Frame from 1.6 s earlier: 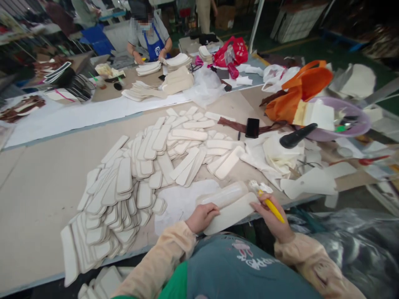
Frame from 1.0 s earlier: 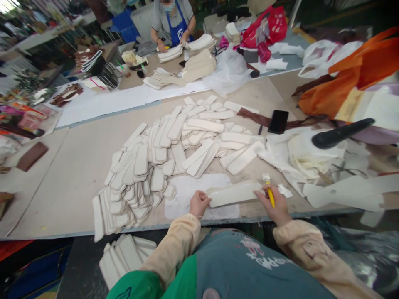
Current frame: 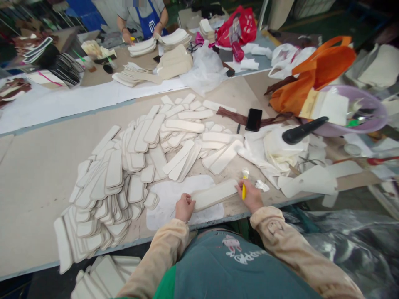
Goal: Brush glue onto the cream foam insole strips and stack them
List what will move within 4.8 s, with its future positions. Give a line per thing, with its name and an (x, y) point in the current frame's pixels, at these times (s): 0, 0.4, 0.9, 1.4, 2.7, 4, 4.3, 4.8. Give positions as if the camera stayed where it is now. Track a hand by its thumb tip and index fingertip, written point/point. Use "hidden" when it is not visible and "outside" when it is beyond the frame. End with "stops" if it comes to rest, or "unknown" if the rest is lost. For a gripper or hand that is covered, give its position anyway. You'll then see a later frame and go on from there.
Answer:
yellow-handled glue brush: (244, 188) (244, 188) (216, 206) (242, 193) (252, 193) (229, 192) (226, 190) (229, 197)
cream foam strip: (214, 194) (214, 195) (213, 194) (212, 195) (217, 186) (202, 182) (200, 181) (191, 184)
thin beige backing strip: hidden hidden hidden hidden (221, 210) (199, 192) (196, 190) (186, 193)
left hand: (192, 202)/(190, 198) (192, 201)/(191, 198) (192, 201)/(191, 197) (192, 201)/(191, 197) (223, 193)/(215, 180) (178, 167)/(175, 165) (172, 165)/(171, 163) (149, 174)/(151, 171)
right hand: (237, 186)/(239, 187) (237, 186)/(239, 185) (213, 209)/(212, 204) (237, 195)/(237, 188) (229, 193)/(239, 185) (210, 196)/(220, 190) (210, 195)/(218, 189) (211, 202)/(220, 195)

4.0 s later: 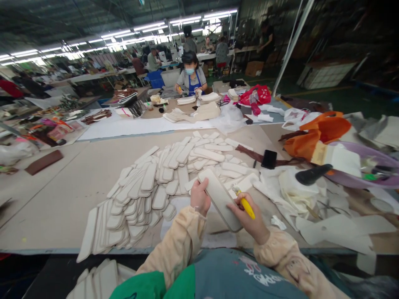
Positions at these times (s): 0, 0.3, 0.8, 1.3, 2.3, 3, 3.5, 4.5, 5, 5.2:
yellow-handled glue brush: (245, 204) (243, 204) (245, 212) (239, 218) (192, 220) (178, 220) (237, 247) (240, 232) (238, 222) (256, 221)
cream foam strip: (221, 199) (218, 199) (210, 200) (203, 209) (171, 213) (136, 199) (146, 176) stops
thin beige backing strip: (221, 201) (218, 200) (208, 202) (201, 215) (159, 221) (121, 203) hidden hidden hidden hidden
left hand: (209, 177)/(206, 177) (204, 176)/(202, 176) (185, 180)/(186, 179) (171, 196)/(171, 194) (133, 205)/(132, 203) (112, 188)/(115, 186) (143, 168)/(141, 168) (215, 233)/(211, 214) stops
right hand: (230, 205)/(238, 203) (229, 205)/(236, 203) (229, 213)/(236, 210) (224, 222)/(230, 217) (179, 227)/(189, 222) (168, 222)/(176, 221) (226, 239)/(229, 240) (233, 227)/(232, 235) (231, 218)/(230, 224) (248, 216)/(247, 222)

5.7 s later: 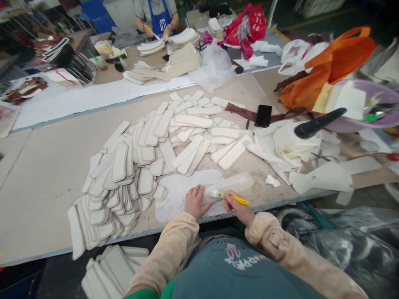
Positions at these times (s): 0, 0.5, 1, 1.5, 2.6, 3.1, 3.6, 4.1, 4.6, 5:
yellow-handled glue brush: (233, 198) (259, 189) (236, 205) (239, 194) hidden hidden (295, 208) (285, 212) (267, 186) (260, 179)
cream foam strip: hidden hidden hidden hidden hidden hidden (242, 212) (241, 215) (229, 193) (226, 186)
right hand: (227, 196)/(225, 201) (250, 186)/(250, 192) (229, 201)/(231, 205) (232, 192)/(229, 197) unknown

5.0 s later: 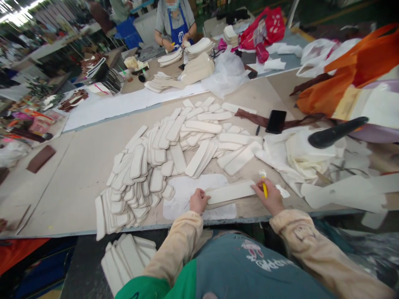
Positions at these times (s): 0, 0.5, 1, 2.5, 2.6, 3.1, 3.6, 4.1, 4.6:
yellow-handled glue brush: (264, 188) (263, 187) (260, 187) (243, 199) (254, 194) (263, 188) (277, 183) (290, 187) (307, 196)
cream foam strip: (230, 192) (229, 193) (228, 194) (222, 195) (225, 194) (230, 195) (228, 186) stops
thin beige backing strip: hidden hidden hidden hidden hidden (231, 193) (224, 190) (223, 201) (229, 216)
left hand: (208, 197)/(204, 194) (209, 198)/(204, 195) (208, 198)/(204, 194) (208, 197)/(206, 193) (208, 197)/(206, 193) (208, 199)/(206, 194) (193, 189)/(197, 188) (191, 191)/(195, 188) (187, 200)/(193, 194)
right hand: (252, 186)/(258, 186) (251, 185)/(257, 185) (250, 185)/(255, 184) (238, 200)/(237, 196) (247, 195)/(246, 191) (251, 187)/(256, 183) (257, 183)/(268, 176) (262, 188)/(276, 177) (274, 193)/(289, 181)

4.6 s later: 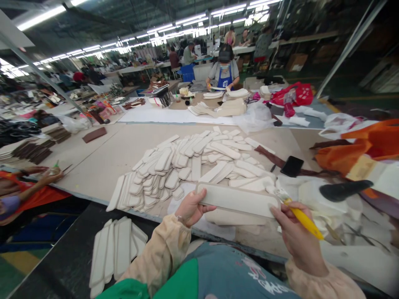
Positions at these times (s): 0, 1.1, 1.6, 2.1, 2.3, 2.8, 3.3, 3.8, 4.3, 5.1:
yellow-handled glue brush: (302, 218) (273, 203) (267, 212) (262, 219) (267, 235) (269, 227) (259, 226) (252, 217) (233, 213) (229, 224)
cream foam strip: (238, 200) (222, 193) (190, 162) (191, 135) (198, 137) stops
thin beige backing strip: (238, 202) (223, 195) (193, 165) (192, 137) hidden hidden hidden hidden hidden hidden
thin beige backing strip: hidden hidden hidden (230, 210) (230, 210) (237, 215) (232, 214) (230, 205) stops
left hand: (207, 189)/(211, 189) (193, 180)/(194, 184) (186, 152)/(187, 156) (187, 141)/(185, 140) (193, 161)/(190, 158) (220, 228)/(217, 200) (212, 222)/(213, 204) (213, 221)/(214, 200) (213, 220)/(214, 203) (213, 221)/(214, 204)
right hand: (275, 209)/(290, 205) (252, 195)/(260, 195) unknown

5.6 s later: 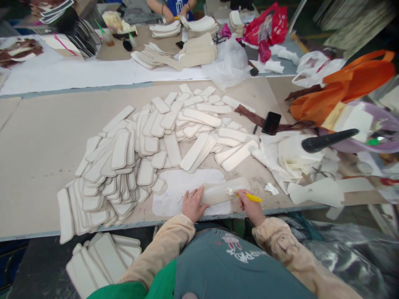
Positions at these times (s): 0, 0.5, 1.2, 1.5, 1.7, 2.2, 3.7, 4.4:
yellow-handled glue brush: (248, 196) (222, 209) (236, 201) (228, 200) (229, 198) (227, 197) (271, 181) (283, 196)
thin beige backing strip: (225, 191) (225, 191) (225, 191) (225, 191) (225, 191) (225, 191) (229, 189) (239, 206)
left hand: (207, 206)/(203, 187) (206, 205)/(203, 188) (208, 207)/(202, 188) (208, 206)/(202, 188) (208, 207)/(203, 188) (209, 206)/(202, 188) (206, 201)/(203, 194) (215, 208)/(214, 195)
right hand: (238, 192)/(236, 196) (217, 205)/(217, 207) (225, 197)/(222, 201) (220, 197)/(217, 202) (223, 193)/(218, 198) (219, 194)/(215, 198) (262, 178)/(261, 175) (276, 191)/(272, 187)

